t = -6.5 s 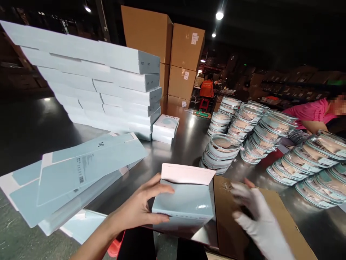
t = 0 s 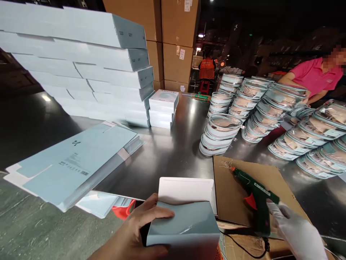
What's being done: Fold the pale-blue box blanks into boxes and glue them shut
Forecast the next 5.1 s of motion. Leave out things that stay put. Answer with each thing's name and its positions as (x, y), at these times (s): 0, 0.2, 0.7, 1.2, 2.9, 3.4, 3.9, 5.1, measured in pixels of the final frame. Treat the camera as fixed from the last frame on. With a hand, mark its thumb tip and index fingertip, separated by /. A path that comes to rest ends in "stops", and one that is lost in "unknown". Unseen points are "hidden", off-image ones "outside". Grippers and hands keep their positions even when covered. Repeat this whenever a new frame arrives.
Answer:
pale-blue box: (184, 224) (183, 221) (183, 228) (184, 198) (186, 185) (177, 183) (186, 185) (186, 175)
bunch of glass lids: (224, 123) (224, 123) (224, 123) (224, 123) (186, 166) (172, 171) (178, 185) hidden
left hand: (160, 252)/(170, 216) (164, 238)/(168, 211) (169, 230)/(173, 221) (164, 209)/(134, 167) (169, 201)/(163, 161) (177, 201)/(159, 154) (168, 207)/(158, 166) (175, 181)/(178, 163)
right hand: (255, 195)/(260, 204) (221, 194)/(217, 184) (198, 238)/(193, 217) (213, 201)/(204, 211) (210, 208)/(204, 163) (155, 209)/(186, 199) (222, 222)/(219, 177) unknown

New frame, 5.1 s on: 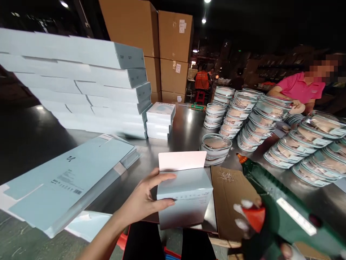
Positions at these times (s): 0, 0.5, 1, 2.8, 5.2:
green hot glue gun: hidden hidden (243, 205) (232, 192) (232, 192)
pale-blue box: (184, 191) (193, 191) (190, 196) (195, 161) (156, 93)
pale-blue box: (68, 176) (68, 176) (68, 176) (68, 176) (187, 182)
left hand: (173, 198)/(176, 178) (188, 203)/(190, 181) (181, 199)/(183, 179) (148, 178)/(148, 159) (149, 172)/(166, 160)

